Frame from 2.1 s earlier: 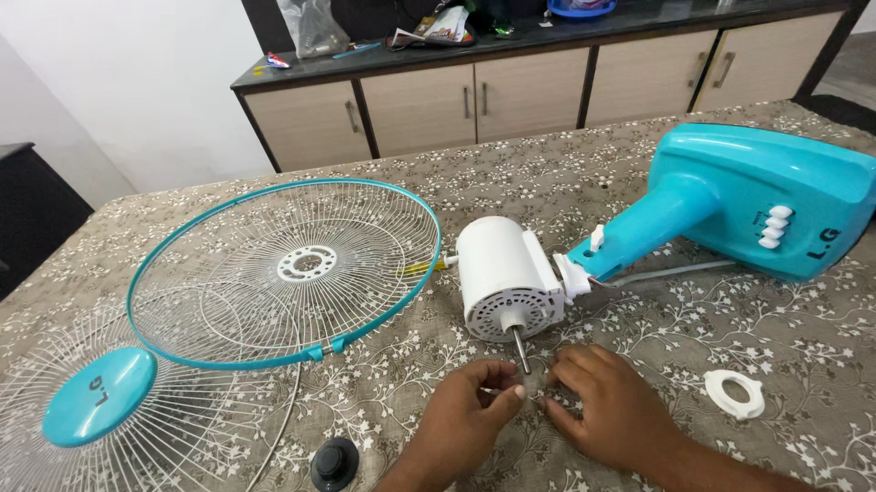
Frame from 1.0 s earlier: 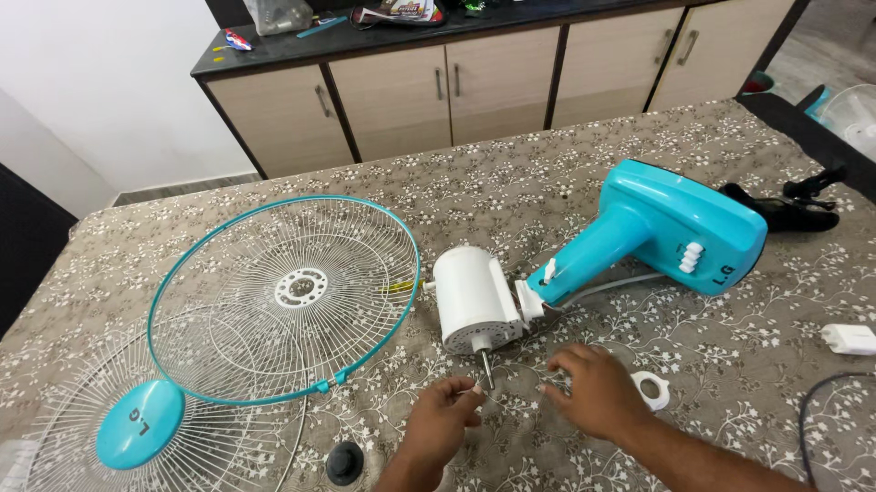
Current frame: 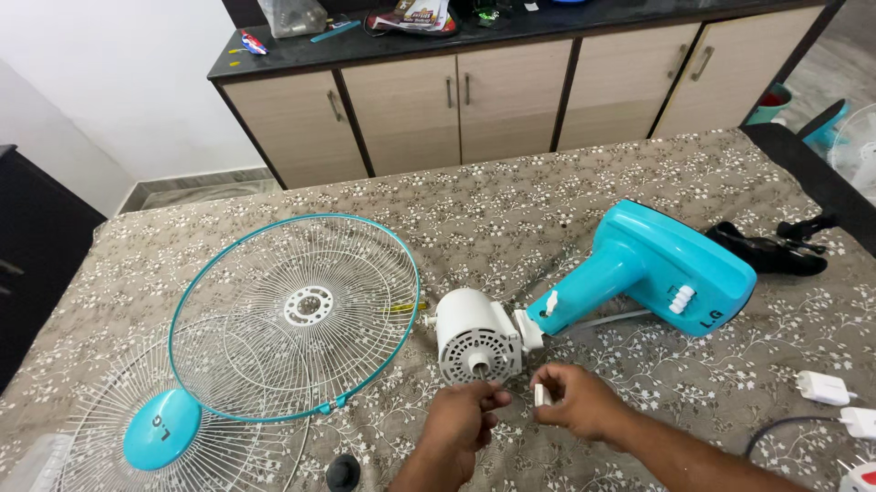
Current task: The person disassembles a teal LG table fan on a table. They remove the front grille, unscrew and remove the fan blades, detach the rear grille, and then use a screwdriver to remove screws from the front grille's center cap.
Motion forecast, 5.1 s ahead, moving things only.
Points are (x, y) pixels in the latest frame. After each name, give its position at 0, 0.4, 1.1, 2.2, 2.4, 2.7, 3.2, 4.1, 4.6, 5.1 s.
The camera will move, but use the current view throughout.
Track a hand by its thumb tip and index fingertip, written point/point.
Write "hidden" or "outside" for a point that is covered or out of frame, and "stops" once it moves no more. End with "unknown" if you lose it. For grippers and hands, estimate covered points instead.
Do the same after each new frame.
white plastic ring nut: (541, 395) (550, 387) (584, 395) stops
left hand: (488, 384)/(499, 390) (480, 362)/(490, 367) (491, 422)/(487, 414) (471, 379)/(472, 334) (473, 377)/(474, 334) (474, 378)/(477, 332) (474, 376)/(477, 336) (479, 367)/(479, 325) (460, 363)/(456, 298) (457, 367)/(452, 305)
right hand: (536, 418)/(536, 395) (538, 409)/(537, 400) (579, 411)/(587, 381) (550, 318)/(531, 312) (553, 309)/(546, 294) (550, 313)/(548, 313) (556, 323)/(542, 323) (563, 316)/(548, 323) (540, 318)/(537, 301) (545, 330)/(532, 314)

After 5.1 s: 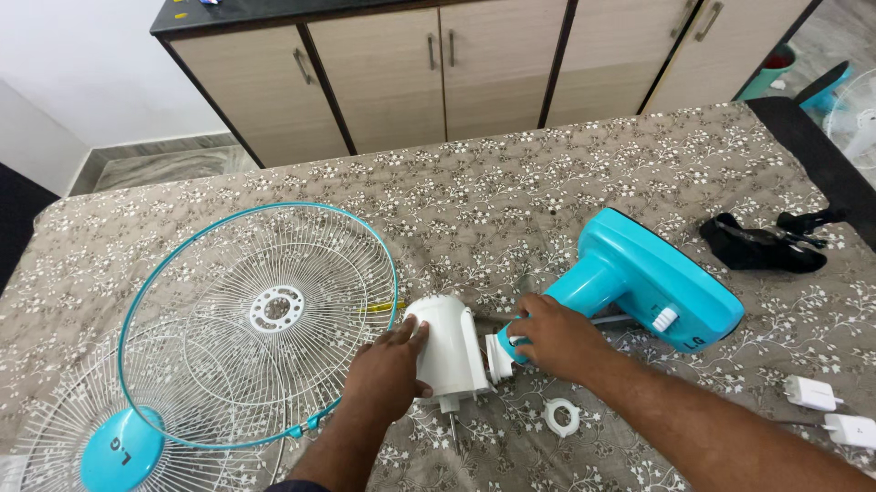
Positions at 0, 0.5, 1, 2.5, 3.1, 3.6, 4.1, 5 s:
teal fan body with white motor: (583, 290) (586, 302) (573, 309) (574, 330) (593, 364) (576, 376) (548, 351) (569, 367)
white-headed thumb screw: hidden hidden hidden hidden (534, 369) (512, 398) (514, 334) (511, 368)
left hand: (427, 397)/(425, 325) (436, 438)/(434, 374) (432, 449)/(426, 377) (440, 470)/(423, 413) (444, 473)/(432, 431) (419, 443)/(417, 435) (422, 404)/(409, 359) (444, 449)/(414, 388)
right hand: (524, 354)/(512, 336) (533, 356)/(528, 350) (515, 348)/(511, 331) (524, 360)/(508, 339) (535, 370)/(533, 367) (505, 406)/(507, 389) (507, 341)/(510, 326) (505, 370)/(504, 358)

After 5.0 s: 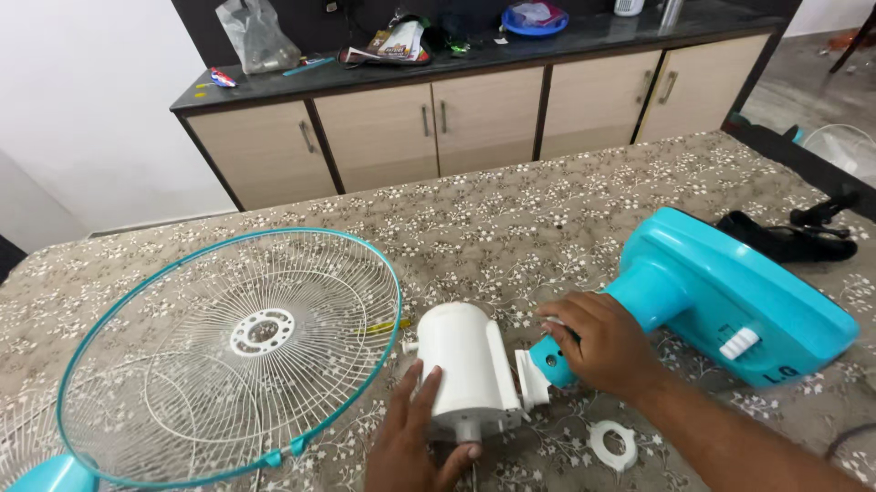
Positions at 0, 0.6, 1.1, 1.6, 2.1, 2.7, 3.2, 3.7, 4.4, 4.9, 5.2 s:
white-headed thumb screw: (553, 321) (620, 467) (647, 474) (659, 473) (583, 474) (579, 488) (579, 488) (579, 488) (579, 488) (579, 488) (609, 467)
left hand: (478, 445)/(432, 368) outside/(429, 448) outside outside/(391, 487) outside outside outside outside outside outside outside
right hand: (545, 326)/(542, 312) (605, 478)/(596, 447) (632, 485)/(625, 458) (649, 480)/(645, 439) (573, 480)/(577, 434) outside outside outside outside outside outside

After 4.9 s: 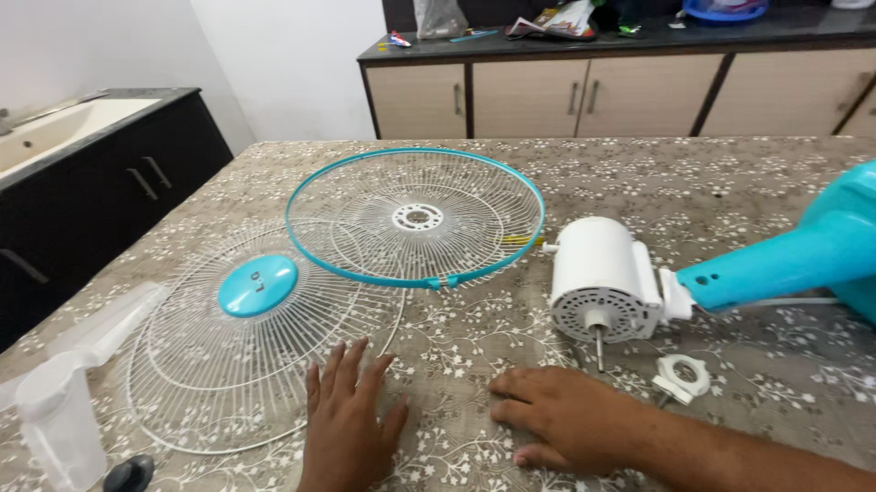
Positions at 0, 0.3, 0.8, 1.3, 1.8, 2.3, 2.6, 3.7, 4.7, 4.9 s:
white-headed thumb screw: (671, 391) (706, 390) (762, 389) (780, 378) stops
wire grille with teal rim: (418, 217) (418, 217) (418, 217) (418, 217) (418, 217) (418, 217) (419, 205) (426, 185) stops
yellow-handled screwdriver: (517, 239) (517, 239) (517, 239) (517, 239) (517, 239) (517, 239) (517, 239) (507, 245) (520, 441) (531, 427)
left hand: (404, 401)/(386, 350) (517, 425)/(502, 364) (552, 433)/(534, 371) (459, 370)/(444, 349) (339, 276)/(347, 285) (371, 280)/(368, 284) (373, 250)/(378, 261) (486, 257)/(484, 252) (497, 443)/(494, 437) (490, 425)/(474, 394)
right hand: (516, 462)/(497, 411) (611, 446)/(602, 421) (756, 401)/(746, 364) (647, 389)/(648, 351) (612, 411)/(619, 386) (606, 408)/(613, 383) (605, 404)/(611, 378) (598, 409)/(614, 378) outside/(538, 437) (553, 449)/(555, 426)

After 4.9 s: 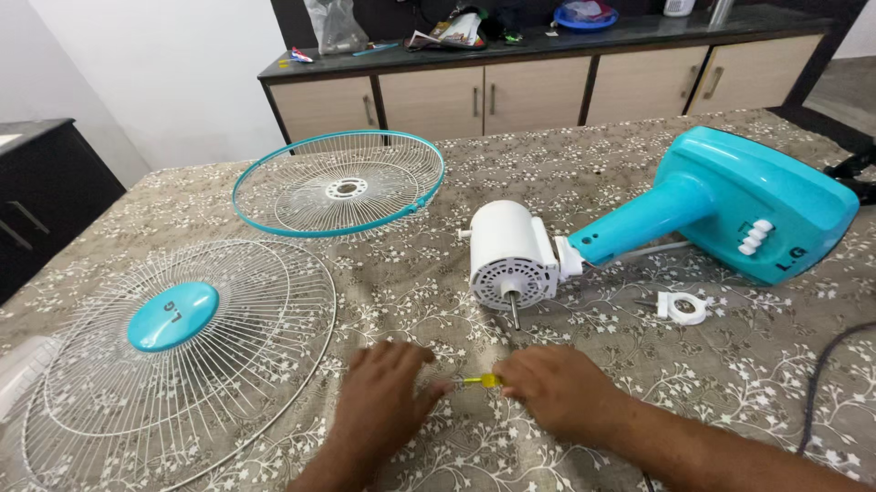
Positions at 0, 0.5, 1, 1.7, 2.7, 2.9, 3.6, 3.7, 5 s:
white wire grille with teal LG cap: (172, 316) (201, 302) (190, 301) (185, 303) (158, 263) (143, 243) (302, 361) (312, 364) (380, 402)
yellow-handled screwdriver: (483, 380) (514, 368) (495, 368) (282, 321) (364, 305) (396, 308) (501, 292) (480, 337) (396, 328)
left hand: (447, 383)/(429, 361) (212, 312)/(178, 301) (251, 332)/(208, 299) (131, 416)/(99, 436) (35, 386)/outside (34, 373)/outside outside outside (380, 452)/(345, 359)
right hand: (503, 393)/(503, 374) (513, 386)/(538, 380) (506, 391)/(526, 379) (336, 367)/(319, 302) (405, 356)/(387, 278) (431, 357)/(414, 286) (498, 313)/(500, 285) (482, 358)/(492, 329) (414, 338)/(410, 333)

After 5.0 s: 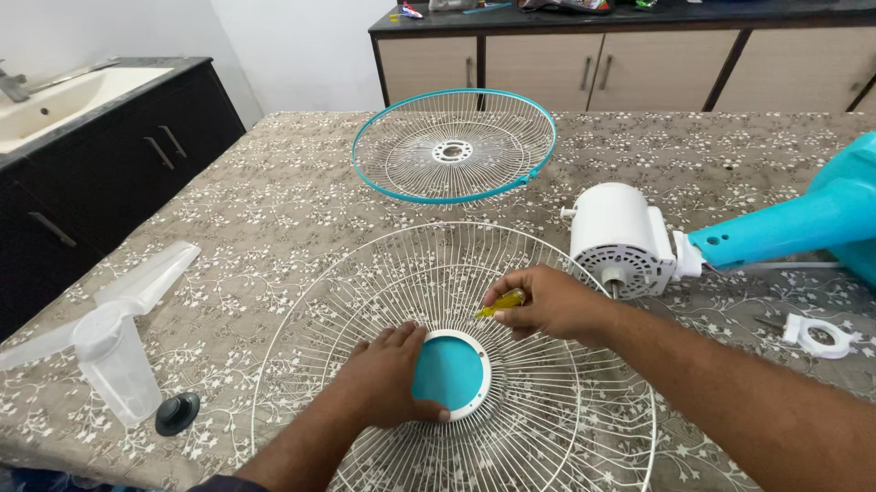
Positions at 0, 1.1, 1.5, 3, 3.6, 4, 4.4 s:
yellow-handled screwdriver: (502, 303) (485, 303) (484, 312) (478, 332) (478, 341) stops
left hand: (444, 422)/(417, 324) (445, 427)/(419, 329) (450, 400)/(428, 325) (501, 341)/(466, 330) (488, 351)/(489, 335) (502, 358)/(478, 330) (489, 355)/(483, 335)
right hand: (494, 316)/(488, 310) (471, 320)/(495, 316) (465, 335)/(503, 327) (475, 349)/(488, 347) (475, 354)/(473, 359) (475, 354)/(484, 349) (477, 360)/(472, 354)

